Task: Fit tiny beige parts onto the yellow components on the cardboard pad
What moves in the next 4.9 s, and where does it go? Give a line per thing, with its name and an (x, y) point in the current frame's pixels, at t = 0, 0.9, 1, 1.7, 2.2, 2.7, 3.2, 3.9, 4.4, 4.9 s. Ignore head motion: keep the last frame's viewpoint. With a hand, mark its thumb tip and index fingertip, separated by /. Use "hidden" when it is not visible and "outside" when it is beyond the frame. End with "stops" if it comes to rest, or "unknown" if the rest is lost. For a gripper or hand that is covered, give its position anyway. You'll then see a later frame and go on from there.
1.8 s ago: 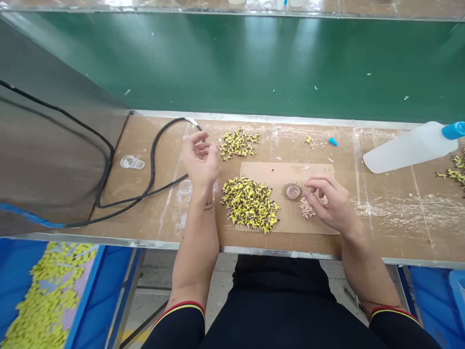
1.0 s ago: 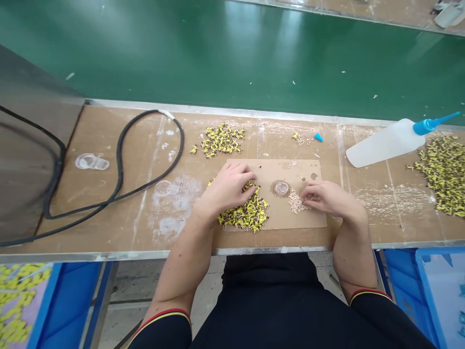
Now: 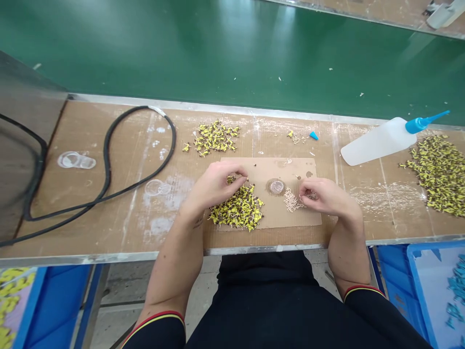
small yellow and black component: hidden (275, 184) (271, 196) (264, 189) (252, 171) (261, 172) (275, 186) (274, 187) (277, 189) (282, 192)
tiny beige part: hidden (293, 189) (287, 197) (286, 191) (284, 184) (284, 184) (290, 189) (293, 190) (294, 191) (290, 192)
left hand: (245, 178)/(247, 182) (274, 187)/(275, 192) (287, 199)/(285, 199) (277, 188)/(276, 188) (259, 173)/(255, 171) (266, 176)/(261, 173) (283, 191)/(276, 188) (283, 192)/(276, 186) (284, 196)/(281, 183) (285, 195)/(284, 191)
right hand: (305, 197)/(304, 201) (293, 193)/(295, 194) (287, 197)/(290, 199) (288, 190)/(284, 193) (287, 185)/(283, 188) (287, 185)/(284, 188) (291, 190)/(292, 192) (293, 191)/(294, 193) (294, 192)/(294, 194) (291, 194)/(290, 197)

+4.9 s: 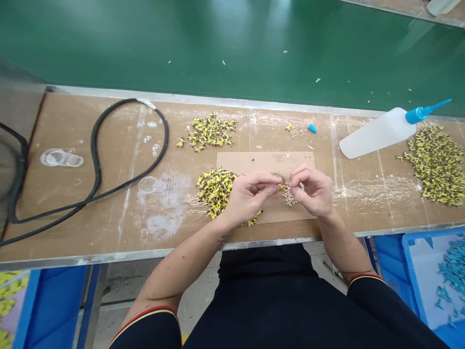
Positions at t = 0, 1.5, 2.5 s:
right hand: (290, 188)/(289, 191) (282, 191)/(284, 192) (281, 193)/(286, 196)

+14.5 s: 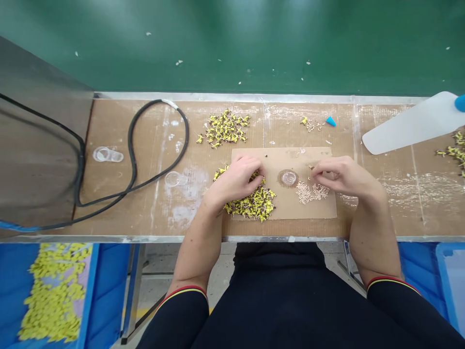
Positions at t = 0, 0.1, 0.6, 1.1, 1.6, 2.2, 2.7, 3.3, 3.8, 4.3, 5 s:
tiny beige part: hidden hidden (322, 168) (310, 169) (299, 174) (298, 174) (297, 174) (298, 173) (298, 173) (299, 173) (308, 177)
left hand: (260, 176)/(260, 181) (259, 175)/(259, 180) (265, 179)/(266, 178) (270, 182)/(269, 184) (267, 179)/(266, 184) (269, 178)/(268, 182) (271, 178)/(270, 181) (272, 178)/(271, 180) (271, 177)/(270, 180) (268, 174)/(273, 173) (275, 171)/(280, 169)
right hand: (316, 176)/(313, 182) (317, 175)/(315, 182) (321, 169)/(323, 171) (314, 169)/(312, 174) (302, 172)/(303, 176) (301, 172)/(303, 176) (300, 172)/(304, 176) (300, 172)/(304, 176) (300, 173)/(304, 177) (300, 172)/(304, 176) (309, 176)/(308, 182)

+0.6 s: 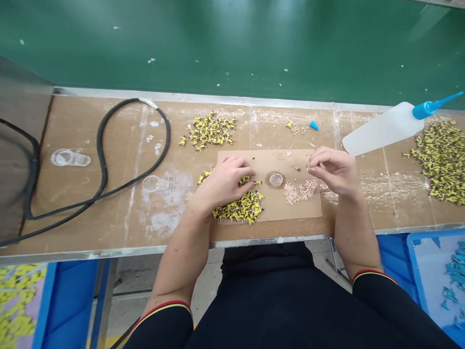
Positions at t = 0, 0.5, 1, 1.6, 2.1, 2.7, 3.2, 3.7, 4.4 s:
tiny beige part: (307, 170) (296, 171) (285, 176) (285, 176) (284, 176) (285, 176) (284, 175) (285, 175) (294, 178)
left hand: (253, 181)/(254, 181) (257, 185)/(256, 187) (254, 182)/(254, 187) (257, 181)/(255, 185) (258, 180)/(257, 184) (260, 181)/(258, 183) (258, 179)/(258, 183) (255, 177)/(261, 175) (261, 173)/(267, 172)
right hand: (306, 170)/(307, 172) (299, 170)/(297, 175) (289, 174)/(290, 178) (288, 174)/(290, 178) (287, 174)/(290, 178) (287, 174)/(290, 178) (287, 175)/(290, 179) (287, 174)/(290, 178) (295, 177)/(294, 183)

